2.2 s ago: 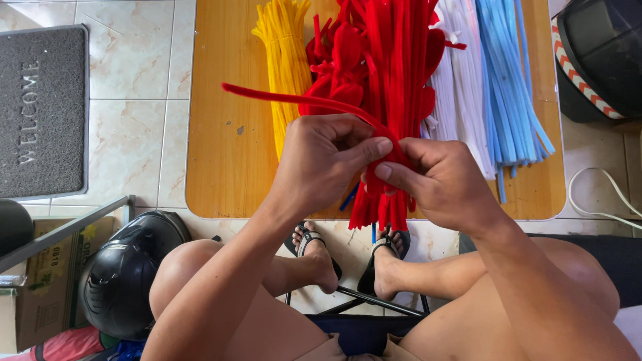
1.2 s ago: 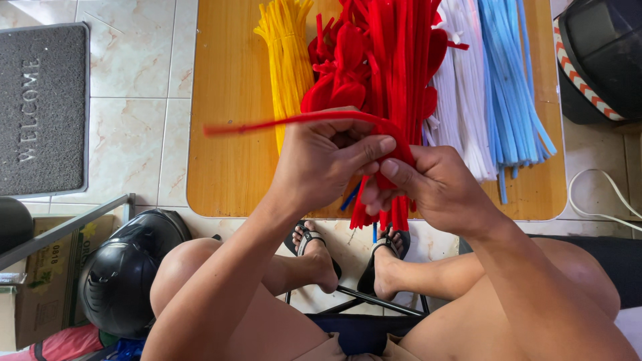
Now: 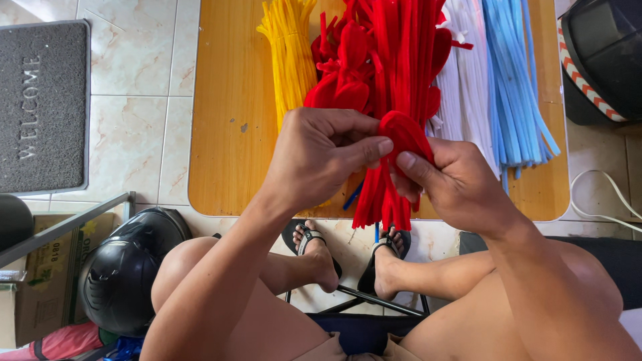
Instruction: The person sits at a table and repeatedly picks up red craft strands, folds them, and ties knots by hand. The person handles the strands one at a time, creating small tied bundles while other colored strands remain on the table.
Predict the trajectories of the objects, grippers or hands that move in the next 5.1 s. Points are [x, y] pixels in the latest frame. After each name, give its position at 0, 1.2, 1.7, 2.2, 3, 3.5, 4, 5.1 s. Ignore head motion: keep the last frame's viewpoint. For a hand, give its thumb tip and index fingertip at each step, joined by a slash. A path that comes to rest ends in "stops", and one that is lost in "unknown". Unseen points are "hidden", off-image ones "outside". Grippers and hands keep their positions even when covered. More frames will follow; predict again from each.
red pipe-cleaner petal: [405, 138] [381, 169] [388, 163] [385, 158] [392, 155] [393, 156] [402, 167] [391, 144]
left hand: [392, 142]/[387, 143] [360, 154]/[353, 176] [387, 151]/[359, 176] [382, 162]/[372, 175] [391, 155]/[378, 175] [385, 155]/[366, 176] [404, 171]/[367, 190] [385, 145]/[380, 144]
right hand: [398, 157]/[398, 181] [384, 181]/[422, 198] [394, 180]/[393, 144] [390, 171]/[389, 156] [398, 166]/[395, 142] [412, 161]/[410, 145] [420, 139]/[428, 145] [404, 150]/[408, 150]

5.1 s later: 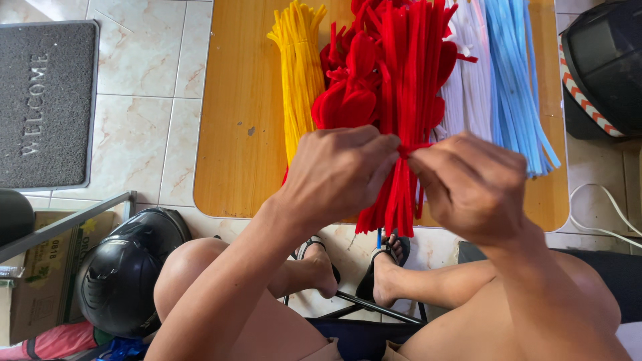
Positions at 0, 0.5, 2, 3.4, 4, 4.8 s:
left hand: [393, 153]/[388, 151] [400, 164]/[386, 184] [395, 163]/[400, 160] [388, 161]/[392, 166] [386, 155]/[393, 160] [383, 157]/[370, 171]
right hand: [412, 158]/[415, 158] [406, 160]/[410, 151] [412, 162]/[407, 180] [408, 162]/[406, 145] [409, 160]/[405, 173] [400, 166]/[393, 162]

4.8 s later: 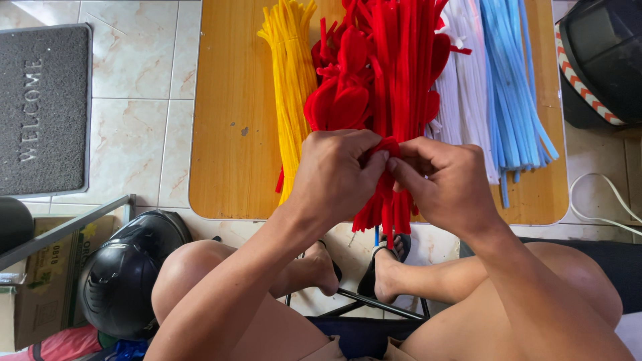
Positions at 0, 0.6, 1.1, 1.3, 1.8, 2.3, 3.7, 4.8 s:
red pipe-cleaner petal: [386, 149] [362, 143] hidden hidden hidden [350, 151] stops
red pipe cleaner: hidden hidden [417, 138] [411, 124] [381, 179] [391, 175] [387, 145] [387, 155]
red pipe cleaner: hidden hidden [415, 133] [408, 114] [364, 106] [338, 121] [347, 137] [343, 120]
left hand: [376, 152]/[363, 168] [365, 158]/[347, 135] [365, 142]/[363, 113] [390, 133]/[386, 119] [373, 98]/[376, 98] [350, 58]/[370, 62] [394, 125]/[395, 127] [399, 135]/[391, 147]
right hand: [394, 161]/[387, 158] [402, 136]/[416, 139] [416, 125]/[416, 141] [409, 127]/[407, 134] [372, 179]/[378, 182] [367, 152]/[367, 154] [386, 157]/[379, 151] [410, 145]/[381, 153]

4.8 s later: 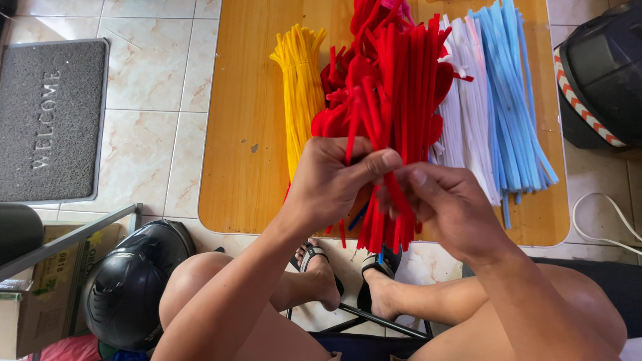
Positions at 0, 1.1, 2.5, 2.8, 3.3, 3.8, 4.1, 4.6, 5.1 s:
red pipe cleaner: [391, 180] [381, 178] [295, 149] hidden hidden hidden hidden hidden hidden
red pipe cleaner: [350, 148] [343, 153] [368, 157] [395, 191] [394, 174] [398, 175] [395, 170] [370, 141] [417, 161]
left hand: [403, 164]/[395, 175] [383, 148]/[382, 154] [289, 85]/[301, 82] [339, 109]/[367, 125] [393, 151]/[401, 155] [403, 158]/[400, 184] [399, 161]/[401, 176] [359, 126]/[372, 127] [414, 205]/[369, 216]
right hand: [413, 171]/[385, 177] [397, 179]/[403, 186] [456, 199]/[435, 196] [448, 164]/[445, 148] [401, 182]/[398, 166] [401, 182]/[408, 170] [410, 177]/[406, 166] [406, 188]/[392, 180] [418, 176]/[397, 154]

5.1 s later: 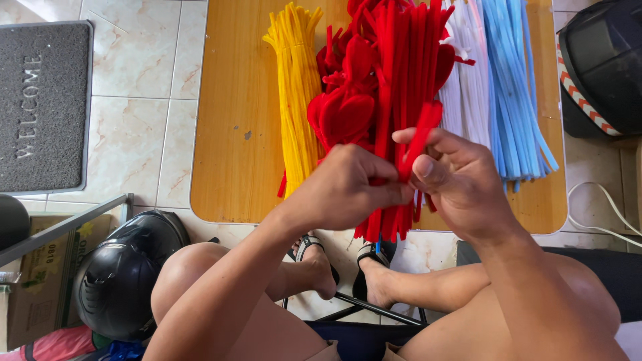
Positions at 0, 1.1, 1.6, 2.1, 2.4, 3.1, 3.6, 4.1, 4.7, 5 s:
red pipe cleaner: hidden hidden [356, 145] [374, 151] [383, 162] [366, 134] [373, 124] [416, 173] [372, 213] [382, 216]
red pipe cleaner: [417, 145] [391, 146] [436, 133] [395, 149] [391, 154] [373, 128] [386, 122] [432, 169] [391, 223] [390, 215]
red pipe cleaner: hidden hidden hidden hidden hidden [409, 137] [366, 148] [390, 119] [438, 126] [452, 132]
left hand: [413, 191]/[368, 203] [391, 134]/[404, 127] [350, 136]/[385, 98] [385, 140]/[396, 113] [385, 136]/[390, 124] [349, 105]/[348, 99] [346, 104]/[346, 99] [403, 145]/[407, 129] [413, 172]/[405, 184] [425, 185]/[427, 176]
right hand: [419, 161]/[397, 139] [399, 158]/[387, 169] [440, 142]/[433, 142] [402, 159]/[400, 153] [400, 163]/[401, 149] [403, 138]/[421, 168] [397, 174]/[397, 174] [401, 154]/[408, 163] [470, 142]/[438, 151] [470, 144]/[441, 155]

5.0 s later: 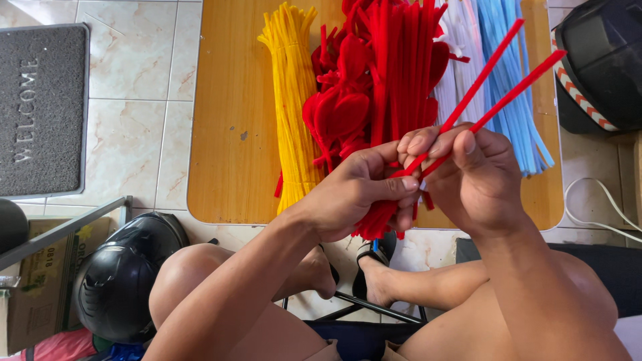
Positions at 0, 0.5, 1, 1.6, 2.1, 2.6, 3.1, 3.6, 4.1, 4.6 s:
red pipe cleaner: [377, 214] [398, 198] [392, 200] [389, 170] [388, 187] [381, 152] [391, 155] [388, 159] [402, 161] [395, 164]
red pipe cleaner: [385, 213] [405, 194] [398, 197] [394, 168] [393, 187] [386, 154] [398, 157] [394, 159] [409, 163] [403, 164]
red pipe cleaner: [445, 128] [462, 151] [479, 167] [436, 130] [412, 147] [379, 118] [358, 113] [380, 129] [367, 118] [368, 117]
left hand: [419, 182]/[421, 173] [421, 178]/[427, 207] [407, 183]/[402, 212] [405, 176]/[388, 181] [401, 188]/[384, 196] [383, 140]/[380, 149] [379, 155]/[354, 174] [380, 164]/[381, 165] [393, 167]/[390, 169] [392, 159]/[382, 165]
right hand: [463, 141]/[434, 152] [493, 130]/[464, 149] [422, 199]/[415, 180] [412, 159]/[412, 168] [398, 176]/[415, 187] [392, 169]/[389, 173] [411, 166]/[410, 183] [398, 170]/[396, 172] [402, 173]/[412, 185] [389, 174]/[378, 171]

